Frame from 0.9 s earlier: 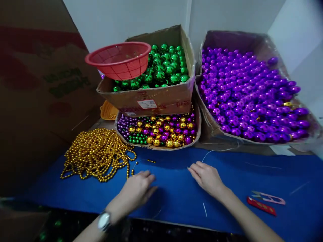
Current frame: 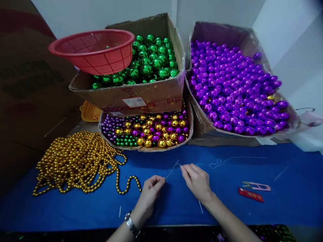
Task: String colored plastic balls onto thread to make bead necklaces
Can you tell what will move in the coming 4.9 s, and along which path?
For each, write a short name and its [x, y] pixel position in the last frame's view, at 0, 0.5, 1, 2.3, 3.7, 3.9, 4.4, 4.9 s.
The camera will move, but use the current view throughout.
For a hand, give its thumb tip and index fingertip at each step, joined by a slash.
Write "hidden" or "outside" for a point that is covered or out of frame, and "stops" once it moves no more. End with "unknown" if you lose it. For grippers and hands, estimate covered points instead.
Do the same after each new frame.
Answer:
left hand: [166, 178]/[164, 184] [162, 183]/[160, 188] [164, 183]/[163, 189] [170, 175]/[172, 177] [173, 180]/[173, 186] [173, 179]/[172, 185] [171, 176]/[175, 181] [172, 172]/[173, 180]
right hand: [184, 168]/[183, 172] [175, 194]/[177, 188] [176, 173]/[170, 168] [177, 178]/[170, 169] [175, 174]/[170, 174] [175, 173]/[168, 170] [176, 176]/[170, 175] [186, 159]/[183, 163]

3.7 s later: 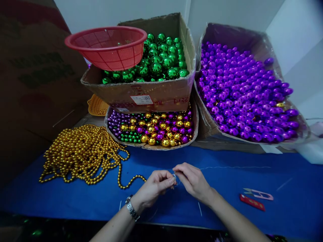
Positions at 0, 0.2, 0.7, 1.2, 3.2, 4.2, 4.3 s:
short gold bead strand on white thread: [129, 184] [129, 184] [130, 183] [131, 183] [161, 209] [164, 211] [165, 211]
left hand: [176, 179]/[175, 185] [176, 178]/[174, 184] [174, 176]/[178, 181] [174, 172]/[175, 179] [120, 209]/[122, 206] [119, 208]/[120, 209] [120, 207]/[120, 209]
right hand: [178, 174]/[173, 173] [178, 173]/[171, 169] [178, 176]/[173, 174] [190, 159]/[187, 164] [205, 207]/[211, 213] [206, 214]/[211, 215] [205, 214]/[211, 215]

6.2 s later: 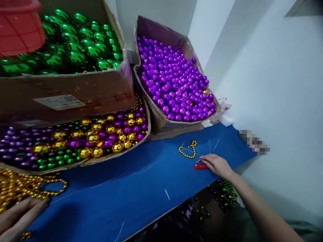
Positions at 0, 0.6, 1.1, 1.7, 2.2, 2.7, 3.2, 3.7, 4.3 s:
short gold bead strand on white thread: [188, 152] [188, 152] [188, 152] [188, 152] [193, 151] [192, 152] [194, 147] [186, 152] [187, 152]
pink thread snips: [203, 159] [174, 160] [151, 169] [162, 161] [170, 158] [189, 174] outside [250, 211] [229, 196]
right hand: [203, 158]/[200, 156] [178, 163]/[173, 158] [152, 171]/[153, 168] [164, 162]/[164, 158] [168, 161]/[168, 156] [180, 177]/[182, 177] [307, 163]/[311, 176] [243, 211]/[240, 211] [228, 198]/[223, 196]

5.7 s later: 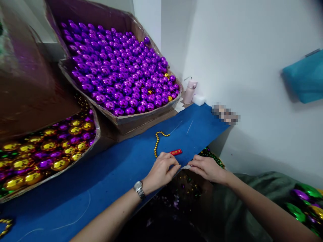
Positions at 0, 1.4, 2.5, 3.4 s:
pink thread snips: [189, 167] [178, 151] stops
long beading needle: [190, 127] [133, 170] [132, 174] [126, 161]
left hand: [180, 166]/[180, 170] [120, 173]/[126, 173] [119, 174]/[126, 174] [117, 157]/[119, 162]
right hand: [191, 169]/[187, 167] [136, 177]/[132, 177] [135, 179]/[131, 180] [131, 157]/[125, 159]

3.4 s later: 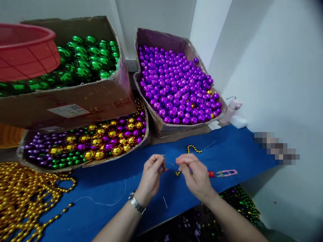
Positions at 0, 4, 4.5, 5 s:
left hand: [165, 158]/[164, 163] [69, 162]/[72, 163] [71, 164]/[72, 163] [80, 152]/[86, 148]

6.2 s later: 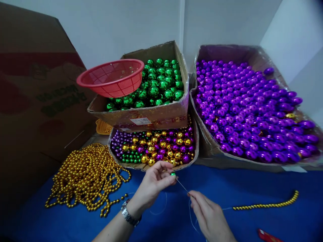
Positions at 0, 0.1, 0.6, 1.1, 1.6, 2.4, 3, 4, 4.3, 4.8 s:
long beading needle: [183, 186] [187, 184] [193, 178] [194, 178] [187, 181] [189, 185] [186, 181] [186, 185] [186, 189] [187, 192]
small green bead: [173, 175] [182, 177] [201, 191] [203, 193] [198, 195] [197, 194] [199, 193] [198, 193] [194, 197] [192, 199]
shiny purple ball bead: hidden hidden hidden [180, 160] [172, 166] [177, 174] [169, 169] [172, 175] [174, 177] [176, 181]
left hand: [173, 175]/[172, 167] [173, 169]/[173, 164] [185, 160]/[191, 159] [184, 164]/[185, 153] [176, 173]/[175, 159] [181, 180]/[180, 166] [173, 175]/[172, 162] [177, 185]/[176, 170] [181, 186]/[178, 170] [184, 191]/[180, 173]
right hand: [196, 201]/[188, 195] [198, 199]/[190, 195] [208, 201]/[200, 196] [210, 203]/[202, 197] [207, 206]/[198, 197] [207, 205]/[198, 197] [207, 204]/[199, 195] [211, 203]/[201, 194] [203, 204]/[195, 199] [200, 207]/[192, 202]

